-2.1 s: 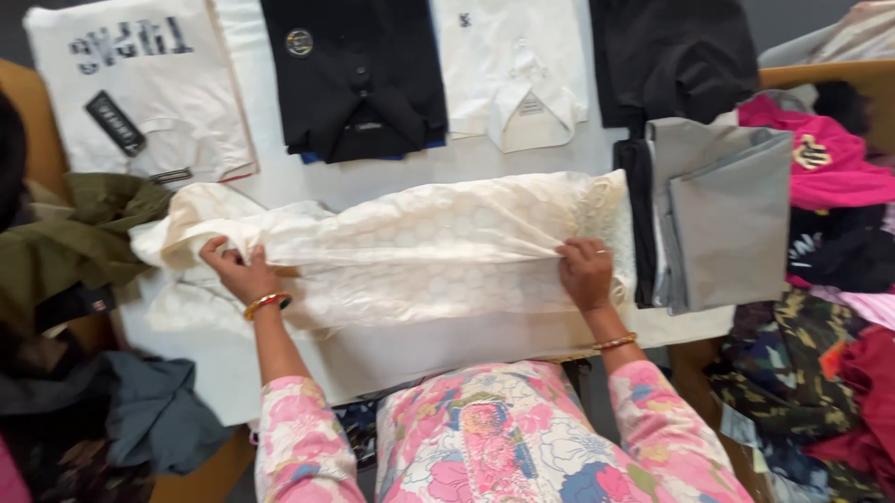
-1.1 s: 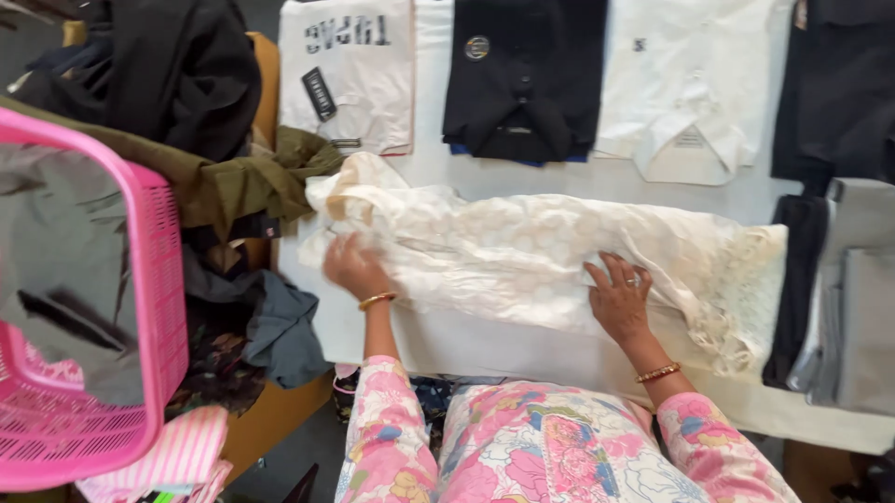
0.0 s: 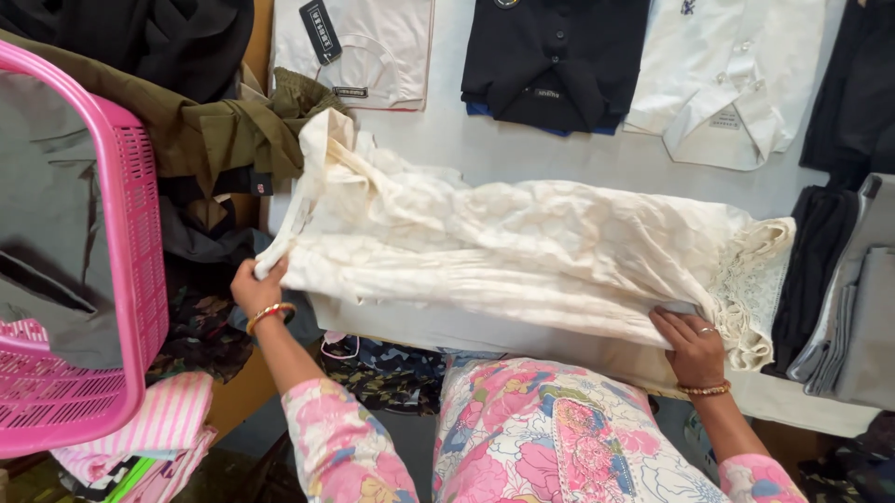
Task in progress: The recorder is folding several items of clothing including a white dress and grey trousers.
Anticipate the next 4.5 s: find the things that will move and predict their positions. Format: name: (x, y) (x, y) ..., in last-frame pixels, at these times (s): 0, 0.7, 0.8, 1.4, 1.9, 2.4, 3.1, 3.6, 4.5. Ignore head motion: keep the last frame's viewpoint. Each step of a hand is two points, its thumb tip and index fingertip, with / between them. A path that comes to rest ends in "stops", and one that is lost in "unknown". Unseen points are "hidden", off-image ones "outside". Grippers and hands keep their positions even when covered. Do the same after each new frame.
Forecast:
white patterned dress: (524, 251) (526, 263) (522, 261) (524, 260) (526, 259) (513, 257) (506, 263) stops
left hand: (286, 259)/(272, 267) (335, 173)/(308, 151) (347, 184)/(330, 158) (307, 193)/(306, 195) (324, 201)/(309, 186) (313, 199)/(308, 187) (325, 199)/(286, 184) (366, 222)/(367, 216) (412, 230)/(394, 205)
right hand: (672, 340)/(653, 312) (599, 316)/(578, 289) (584, 303)/(563, 279) (597, 278)/(585, 269) (574, 232)/(580, 210) (513, 254)/(502, 230) (509, 243)/(490, 231) (464, 214)/(447, 202) (461, 225)/(441, 216)

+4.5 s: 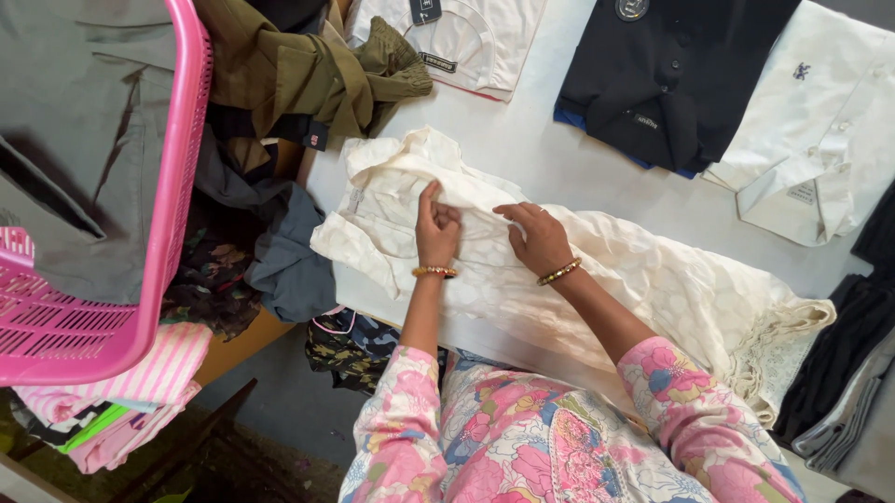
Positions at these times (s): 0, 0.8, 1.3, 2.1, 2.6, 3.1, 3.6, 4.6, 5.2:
white patterned dress: (548, 277) (551, 278) (555, 275) (554, 270) (531, 266) (551, 268) (576, 276) (558, 276) (585, 279)
left hand: (455, 218)/(443, 188) (437, 216)/(433, 199) (466, 200)/(467, 170) (499, 256)/(503, 223) (496, 251)/(505, 220) (544, 286)/(568, 281) (546, 298)/(567, 292) (701, 364)/(726, 358) (679, 389)/(727, 392)
right hand: (515, 227)/(498, 213) (504, 257)/(487, 236) (510, 286)/(498, 253) (511, 284)/(502, 253) (680, 345)/(694, 324) (732, 369)/(736, 347) (726, 375)/(761, 360) (786, 366)/(819, 331) (831, 388)/(863, 361)

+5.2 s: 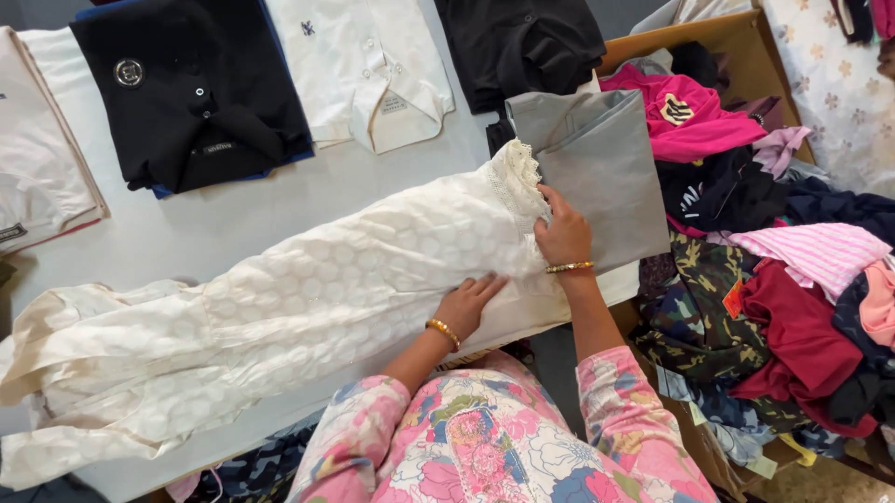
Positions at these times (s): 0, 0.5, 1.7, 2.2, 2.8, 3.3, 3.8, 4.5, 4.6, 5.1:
white patterned dress: (315, 300) (308, 303) (281, 325) (281, 322) (246, 338) (227, 344) (240, 337) (302, 292) (270, 309) (218, 339)
left hand: (476, 304)/(502, 278) (472, 296)/(493, 270) (384, 294)/(352, 262) (397, 294)/(355, 279) (306, 334)/(276, 307) (312, 346)/(293, 325) (325, 378)/(302, 351) (399, 325)/(375, 283) (347, 337)/(340, 297) (198, 423)/(188, 409)
right hand: (542, 221)/(540, 187) (539, 215)/(539, 181) (430, 285)/(431, 250) (421, 277)/(431, 239) (315, 335)/(302, 295) (399, 243)/(374, 232) (370, 250)/(367, 212) (393, 232)/(389, 198) (319, 260)/(315, 229) (128, 329)/(157, 289)

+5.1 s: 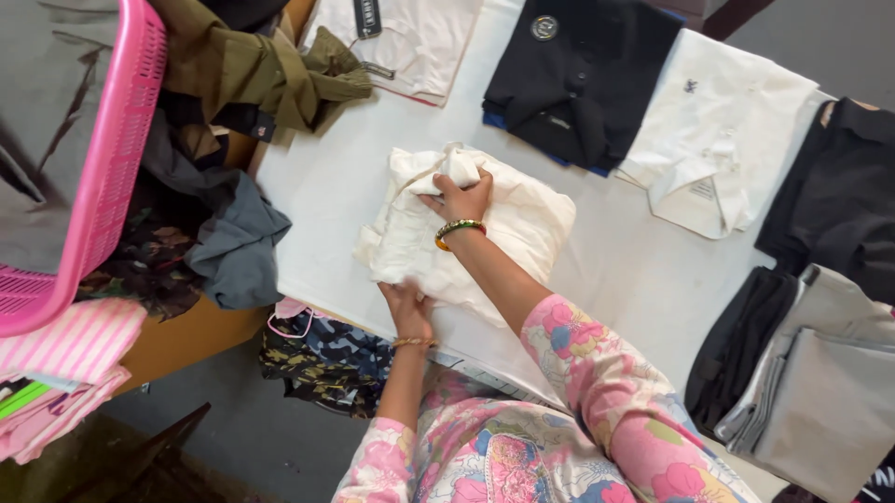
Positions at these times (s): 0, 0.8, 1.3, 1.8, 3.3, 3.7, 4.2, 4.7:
white patterned dress: (468, 235) (460, 251) (571, 224) (558, 241) (582, 257) (597, 260) stops
left hand: (406, 277)/(393, 258) (392, 260)/(371, 254) (481, 284)/(500, 266) (478, 270)/(485, 265) (633, 229)/(636, 182) (640, 224)/(639, 179) (638, 210)/(631, 172) (600, 220)/(601, 183)
right hand: (436, 177)/(467, 166) (434, 188)/(420, 142) (664, 296)/(682, 260) (634, 310)/(641, 293) (649, 224)/(670, 190) (654, 201)/(669, 179) (666, 197)/(676, 189) (607, 241)/(618, 213)

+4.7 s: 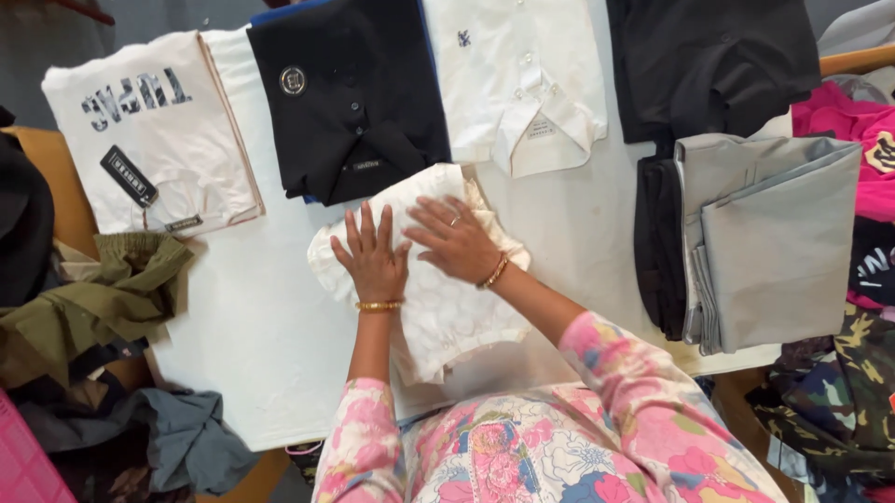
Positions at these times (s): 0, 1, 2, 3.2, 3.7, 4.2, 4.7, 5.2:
white patterned dress: (431, 272) (400, 267) (482, 286) (488, 274) (491, 275) (488, 275) (489, 282) (479, 279)
left hand: (405, 238)/(384, 206) (388, 360)/(366, 350) (434, 355)/(424, 321) (461, 345)/(451, 320) (410, 317)/(414, 311) (416, 294)/(402, 302) (425, 361)/(422, 337) (413, 390)/(409, 370)
right hand: (419, 255)/(404, 230) (486, 316)/(499, 297) (552, 345)/(558, 322) (575, 340)/(581, 325) (576, 348)/(582, 337) (557, 352)/(565, 334) (563, 347)/(566, 334) (580, 342)/(575, 335)

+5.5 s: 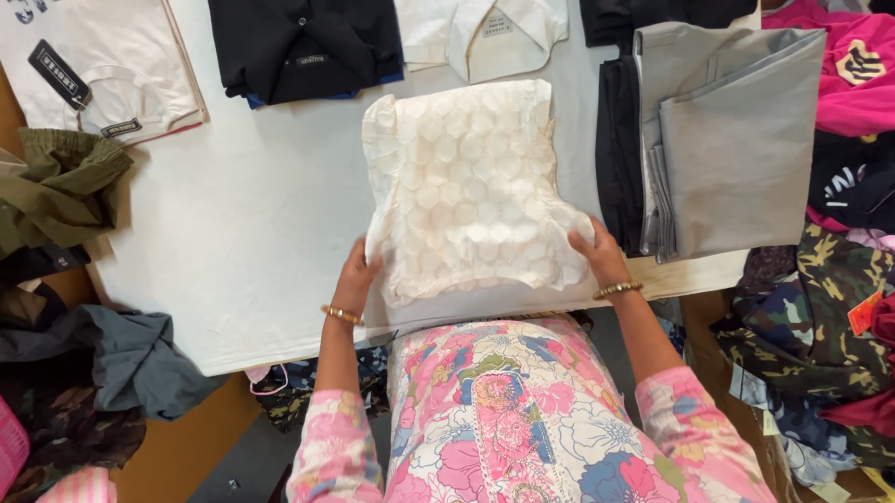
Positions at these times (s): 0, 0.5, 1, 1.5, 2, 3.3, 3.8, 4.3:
left hand: (382, 256)/(379, 231) (375, 176)/(354, 153) (379, 155)/(355, 128) (463, 165)/(440, 123) (465, 159)/(434, 111) (414, 278)/(407, 269) (410, 219)/(393, 190) (420, 178)/(390, 144)
right hand: (569, 235)/(571, 219) (563, 168)/(581, 142) (560, 106)/(569, 97) (476, 161)/(486, 108) (482, 152)/(490, 98) (535, 254)/(534, 247) (528, 212)/(544, 178) (526, 178)/(545, 140)

